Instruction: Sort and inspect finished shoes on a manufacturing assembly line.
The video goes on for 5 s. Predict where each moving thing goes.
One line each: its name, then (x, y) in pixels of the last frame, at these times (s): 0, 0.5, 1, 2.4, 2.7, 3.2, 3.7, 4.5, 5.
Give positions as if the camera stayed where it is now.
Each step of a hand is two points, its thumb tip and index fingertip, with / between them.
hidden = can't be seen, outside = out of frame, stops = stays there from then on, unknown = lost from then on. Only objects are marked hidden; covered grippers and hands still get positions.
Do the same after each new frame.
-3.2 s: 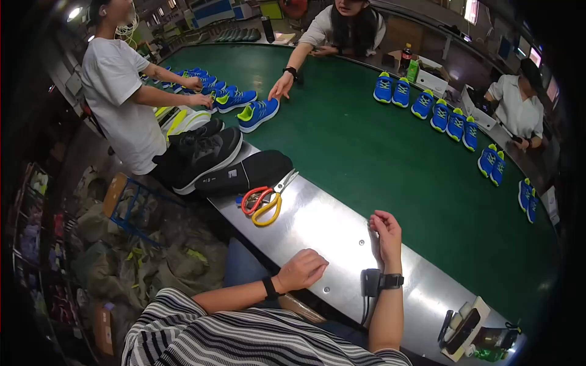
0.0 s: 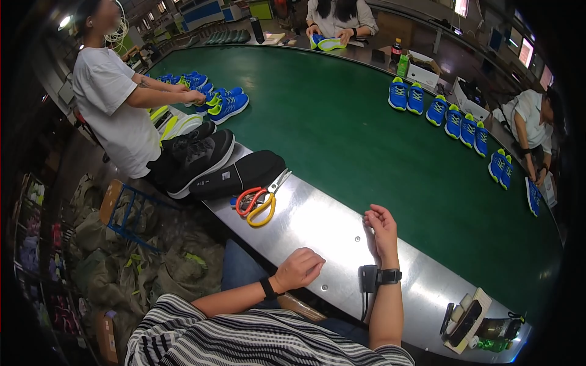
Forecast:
pair of blue and lime sneakers: (228, 104) (228, 104) (228, 104) (238, 106) (244, 106) (326, 222) (332, 250) (330, 235) (321, 226)

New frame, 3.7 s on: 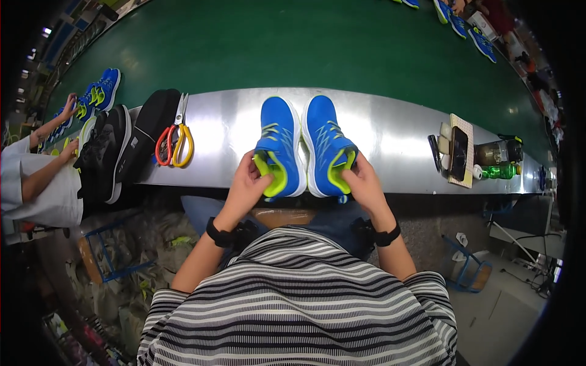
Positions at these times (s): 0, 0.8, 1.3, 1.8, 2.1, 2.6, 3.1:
pair of blue and lime sneakers: (305, 148) (295, 130) (277, 125) (269, 140) (258, 136) (239, 6) outside
left hand: (274, 175)/(266, 151) (263, 180)/(240, 152) (238, 138)/(237, 119) (230, 149)/(241, 145) (228, 157)/(227, 151) (229, 165)/(226, 155) (230, 162)/(228, 153)
right hand: (340, 173)/(338, 147) (328, 172)/(349, 140) (314, 135)/(327, 107) (310, 163)/(293, 146) (285, 149)/(278, 144) outside (274, 45)/(277, 38)

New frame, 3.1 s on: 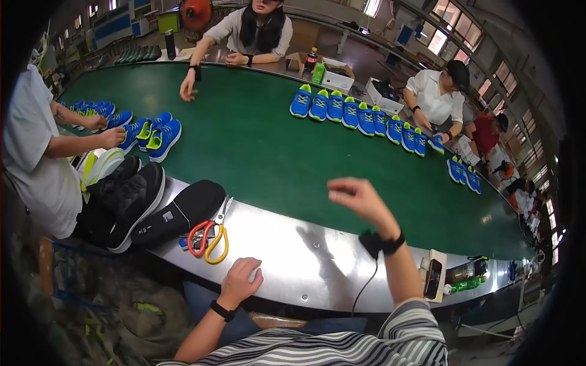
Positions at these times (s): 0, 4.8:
left hand: (259, 272)/(259, 264) (246, 262)/(248, 255)

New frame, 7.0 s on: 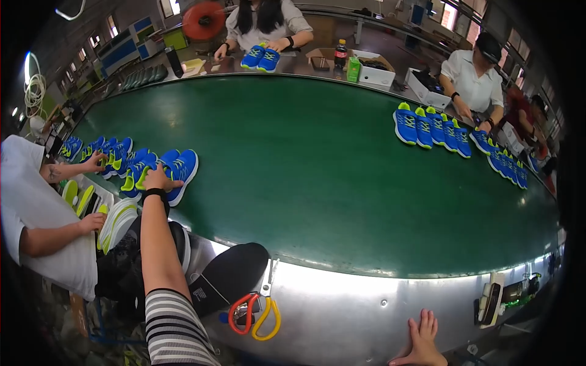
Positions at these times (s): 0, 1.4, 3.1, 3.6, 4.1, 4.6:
pair of blue and lime sneakers: (175, 173) (371, 328) (359, 343) (369, 349) (375, 321) (384, 335)
left hand: (181, 186)/(159, 165) (333, 351)/(339, 331) outside/(308, 342) outside/(318, 349) (338, 338)/(331, 319) (313, 332)/(309, 319)
right hand: (390, 363)/(413, 318) (395, 351)/(397, 323) (401, 347)/(389, 330) (412, 349)/(394, 341) (396, 345)/(406, 326) (399, 337)/(400, 335)

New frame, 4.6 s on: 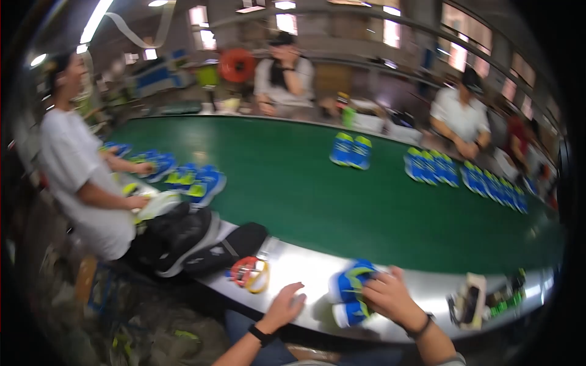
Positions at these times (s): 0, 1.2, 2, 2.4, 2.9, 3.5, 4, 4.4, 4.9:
pair of blue and lime sneakers: (353, 293) (412, 175) stops
pair of blue and lime sneakers: (205, 184) (205, 184) (205, 184) (205, 184) (205, 184) (239, 190) (340, 272) (346, 298) (341, 299)
left hand: (303, 298)/(302, 287) (303, 300)/(301, 294) (296, 298)/(296, 293) (299, 300)/(299, 295) (241, 210)/(231, 183) (240, 204)/(236, 179) (313, 289)/(308, 260) (310, 315)/(309, 298) (292, 313)/(308, 307)
right hand: (367, 299)/(366, 294) (360, 261)/(358, 250) (354, 255)/(355, 242) (355, 257)/(356, 245) (356, 254)/(355, 244) (361, 253)/(358, 246) (347, 295)/(362, 276) (363, 319)/(368, 303) (352, 324)/(360, 302)

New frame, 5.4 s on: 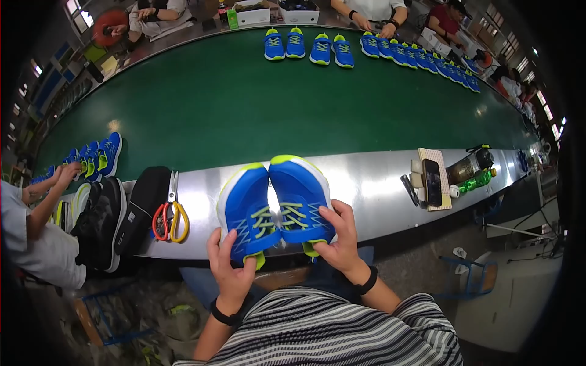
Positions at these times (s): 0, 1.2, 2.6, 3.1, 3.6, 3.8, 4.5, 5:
pair of blue and lime sneakers: (276, 207) (262, 189) (278, 52) stops
pair of blue and lime sneakers: (106, 155) (106, 155) (106, 155) (106, 155) (122, 151) (128, 141) (286, 215) (275, 214)
left hand: (247, 252)/(232, 229) (222, 210)/(224, 196) (238, 223)/(238, 218) (174, 172)/(164, 156) (137, 171)/(128, 161) (141, 153)/(132, 145) (259, 247)/(250, 226) (246, 248)/(235, 225)
right hand: (313, 240)/(319, 208) (304, 189)/(301, 173) outside (295, 236)/(302, 192) (293, 242)/(298, 199) (289, 241)/(292, 198) (313, 234)/(318, 209) (306, 239)/(308, 206)

